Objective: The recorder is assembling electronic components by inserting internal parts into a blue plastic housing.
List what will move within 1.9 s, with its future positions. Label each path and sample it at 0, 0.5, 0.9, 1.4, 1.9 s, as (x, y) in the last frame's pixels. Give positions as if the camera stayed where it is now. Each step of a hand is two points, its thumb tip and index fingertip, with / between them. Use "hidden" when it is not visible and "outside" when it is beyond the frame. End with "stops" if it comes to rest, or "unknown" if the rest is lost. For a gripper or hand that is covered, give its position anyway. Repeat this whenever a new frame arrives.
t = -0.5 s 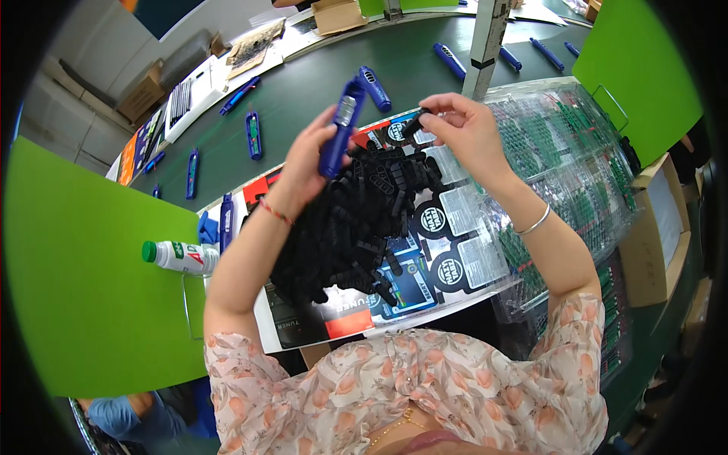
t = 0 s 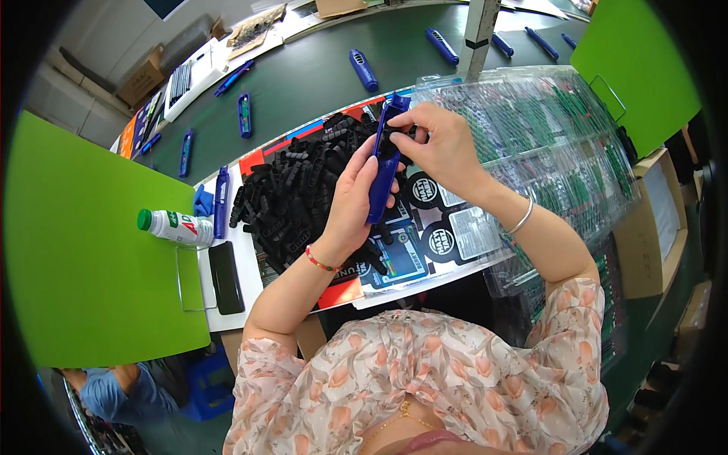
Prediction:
blue plastic housing: (384, 159) (403, 162) (415, 160) (413, 158) (393, 157)
small black button insert: (389, 144) (405, 151) (418, 148) (417, 142) (393, 139)
left hand: (374, 157)/(380, 135) (403, 172)/(396, 141) (418, 164)/(415, 138) (394, 145)/(410, 133) (376, 153)/(386, 132)
right hand: (398, 138)/(397, 125) (411, 148)/(417, 100) (476, 107)/(474, 79) (564, 94)/(564, 92) (445, 121)/(444, 110)

